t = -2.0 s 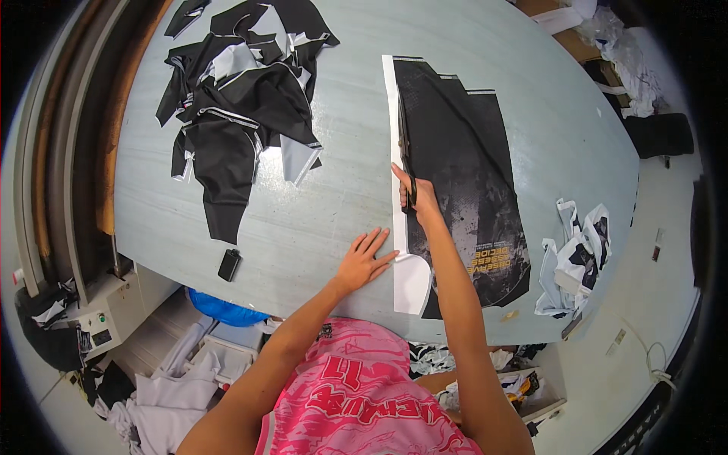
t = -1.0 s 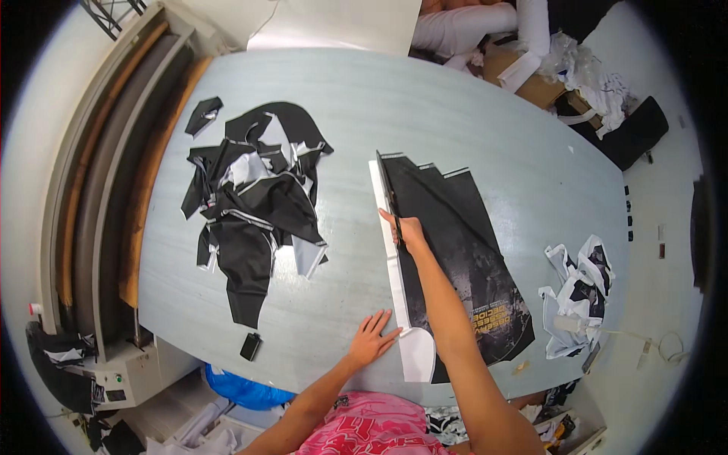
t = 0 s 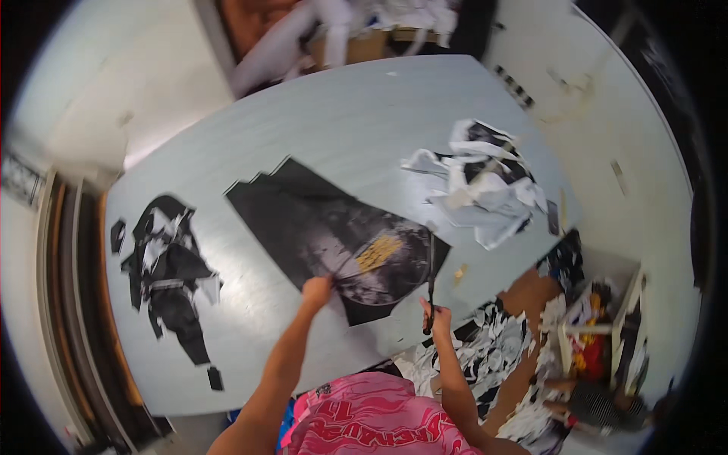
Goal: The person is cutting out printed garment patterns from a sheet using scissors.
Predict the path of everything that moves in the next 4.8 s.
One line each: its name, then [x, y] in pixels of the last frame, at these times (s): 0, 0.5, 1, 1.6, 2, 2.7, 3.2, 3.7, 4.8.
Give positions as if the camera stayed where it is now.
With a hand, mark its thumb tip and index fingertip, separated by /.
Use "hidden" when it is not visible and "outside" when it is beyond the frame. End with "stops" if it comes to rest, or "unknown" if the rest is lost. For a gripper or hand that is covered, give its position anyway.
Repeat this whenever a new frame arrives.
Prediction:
large black scissors: [431, 290] [438, 261] [437, 235] [393, 332] [421, 304] [378, 240] [406, 100] [471, 128] [411, 376]
black printed fabric panel: [336, 241] [244, 230] stops
black printed fabric panel with white border: [483, 207] [483, 207] [483, 207] [427, 256] [427, 248] [334, 334] [281, 267] [295, 251] [333, 258]
left hand: [332, 288]/[330, 281] [216, 278]/[202, 276] [304, 352]/[296, 344] [312, 321]/[305, 318] [347, 297]/[341, 295] [238, 382]/[233, 377] [132, 288]/[131, 283] [198, 375]/[198, 369] [290, 330]/[284, 320]
right hand: [422, 300]/[427, 314] [430, 281]/[437, 292] [432, 253]/[440, 253] [402, 352]/[409, 346] [425, 333]/[437, 333] [392, 264]/[394, 254] [416, 129]/[413, 115] [471, 161]/[477, 160] [415, 399]/[420, 395]

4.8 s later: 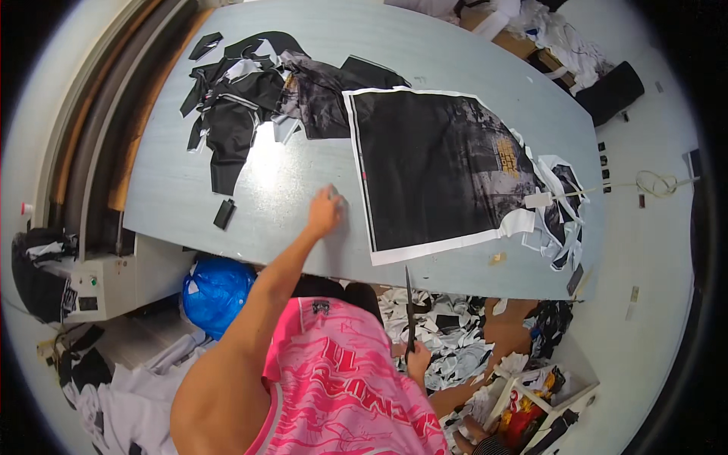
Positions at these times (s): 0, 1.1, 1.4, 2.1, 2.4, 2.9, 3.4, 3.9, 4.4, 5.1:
large black scissors: [411, 321] [395, 338] [386, 343] [378, 345] [380, 340] [385, 327] [378, 312] [378, 313] [378, 312] [376, 306]
black printed fabric panel: [326, 93] outside outside [348, 53] [348, 53] hidden hidden hidden hidden hidden
black printed fabric panel with white border: [438, 171] [438, 171] [438, 171] [438, 171] [438, 171] [438, 171] [429, 177] [430, 179] [430, 179] [428, 185]
left hand: [340, 210]/[340, 198] outside outside [357, 275]/[375, 257] [347, 279]/[356, 266] [357, 274]/[357, 271] [363, 270]/[364, 272] stops
right hand: [402, 345]/[406, 345] [377, 357]/[381, 363] [370, 367]/[376, 370] [368, 369]/[369, 371] [371, 359]/[374, 366] [378, 347]/[378, 355] [374, 334]/[375, 342] [374, 332]/[374, 339] [375, 332]/[375, 339] [370, 327]/[378, 334]

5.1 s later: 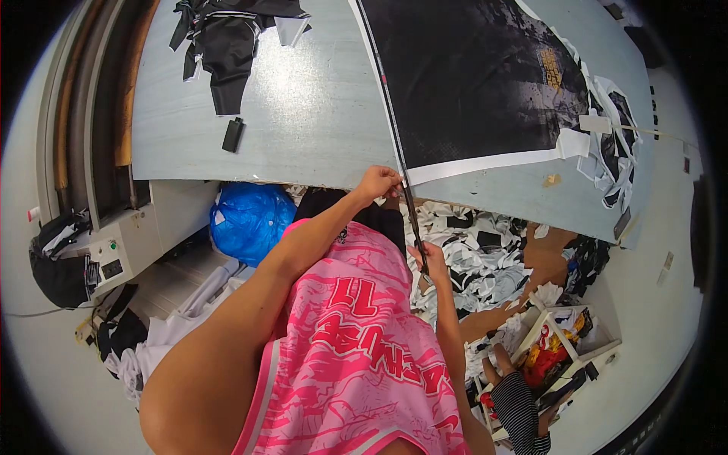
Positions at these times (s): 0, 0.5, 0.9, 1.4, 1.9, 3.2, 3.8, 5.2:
large black scissors: [414, 223] [412, 224] [409, 210] [410, 205] [409, 194] [401, 146] [393, 121] [375, 59]
black printed fabric panel with white border: [472, 82] [473, 84] [473, 83] [474, 82] [474, 82] [475, 72] [472, 68] [464, 57]
left hand: [400, 178]/[401, 183] [399, 178]/[399, 183] [398, 180]/[398, 185] [399, 183]/[398, 187] [399, 182]/[397, 188] [396, 182]/[397, 187] [397, 185]/[399, 189] [394, 192]/[398, 193]
right hand: [407, 248]/[416, 256] [406, 247]/[413, 259] [401, 231]/[410, 245] [402, 226]/[413, 242] [401, 211]/[412, 225] [391, 161]/[403, 180] [382, 131]/[395, 149] [363, 69]/[380, 88]

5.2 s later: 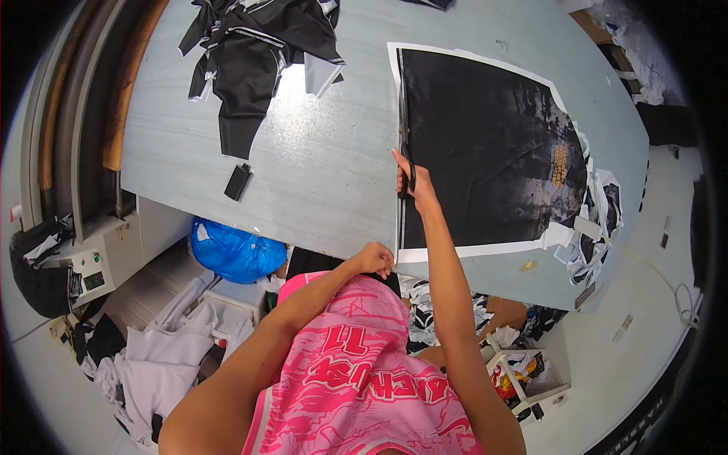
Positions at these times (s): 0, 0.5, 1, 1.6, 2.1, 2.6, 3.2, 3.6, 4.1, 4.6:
large black scissors: [406, 143] [405, 119] [405, 94] [435, 239] [443, 290] [446, 318] [509, 219] [513, 277] [555, 176] [495, 300]
black printed fabric panel with white border: [489, 154] [490, 150] [496, 151] [493, 159] [485, 168] [421, 170] [430, 164] [450, 194] [440, 147] [447, 154]
white fabric strip: [397, 148] [398, 167] [398, 155] [287, 209] hidden hidden hidden hidden hidden hidden
left hand: [388, 266]/[392, 267] [393, 264]/[392, 268] [390, 266]/[393, 269] [262, 267]/[255, 266] [391, 227]/[401, 186] [294, 186]/[279, 159] [368, 167]/[356, 135] [393, 123]/[379, 94] [465, 56]/[449, 26] [358, 165]/[326, 135]
right hand: [392, 153]/[403, 175] [392, 127]/[401, 149] [392, 104]/[406, 125] [413, 261]/[418, 279] [418, 304]/[417, 314] [425, 327]/[419, 335] [490, 237]/[499, 242] [496, 288]/[501, 295] [537, 186]/[543, 190] [479, 316]/[480, 319]

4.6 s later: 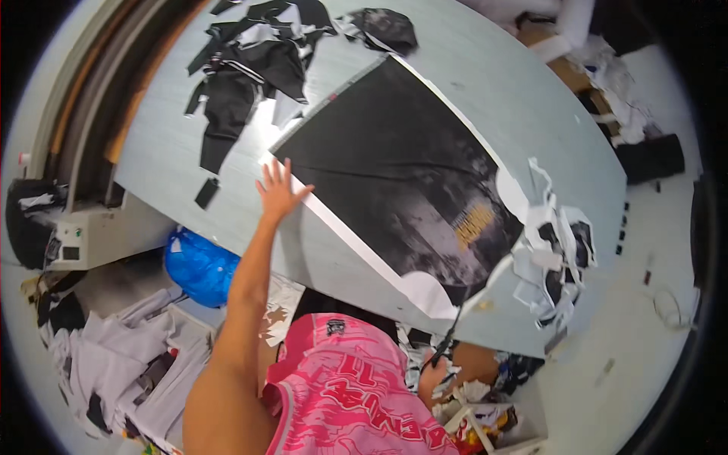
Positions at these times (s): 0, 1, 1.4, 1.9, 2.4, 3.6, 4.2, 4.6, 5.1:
large black scissors: [448, 338] [456, 349] [459, 341] [454, 339] [452, 333] [460, 306] [466, 284] [463, 268] [449, 260]
left hand: [311, 190]/[286, 160] [418, 348]/[426, 337] [419, 338]/[432, 322] [420, 339]/[434, 323] [420, 338]/[434, 324] [425, 335]/[432, 324] stops
right hand: [429, 354]/[431, 357] [457, 372]/[459, 375] [459, 362]/[466, 363] [454, 358]/[461, 361] [452, 351]/[458, 357] [464, 323]/[475, 325] [474, 298]/[489, 293] [474, 281]/[489, 270] [467, 271]/[480, 251]

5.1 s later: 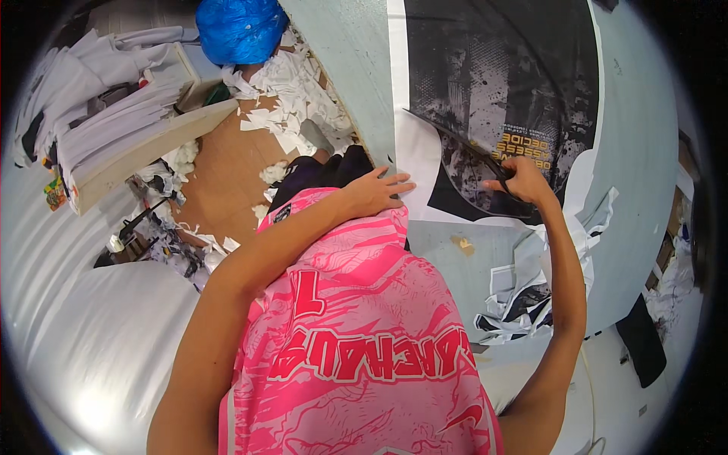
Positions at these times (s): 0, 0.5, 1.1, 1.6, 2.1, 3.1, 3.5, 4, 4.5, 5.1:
large black scissors: [480, 156] [459, 158] [413, 175] [408, 169] [409, 154] [414, 90] [419, 76] [414, 63] [412, 28] outside
left hand: [387, 208]/[399, 206] [391, 206]/[401, 199] [379, 127]/[406, 110] [376, 124]/[404, 107] [373, 123]/[403, 111] [373, 126]/[398, 112] [371, 126]/[396, 114] [367, 125]/[392, 115] stops
right hand: [487, 185]/[516, 182] [465, 195]/[488, 195] [398, 200]/[402, 214] [393, 188]/[395, 203] [394, 173]/[398, 189] [399, 104]/[401, 126] [400, 90]/[409, 116] [398, 73]/[402, 99] [395, 34]/[405, 61] outside/[402, 18]

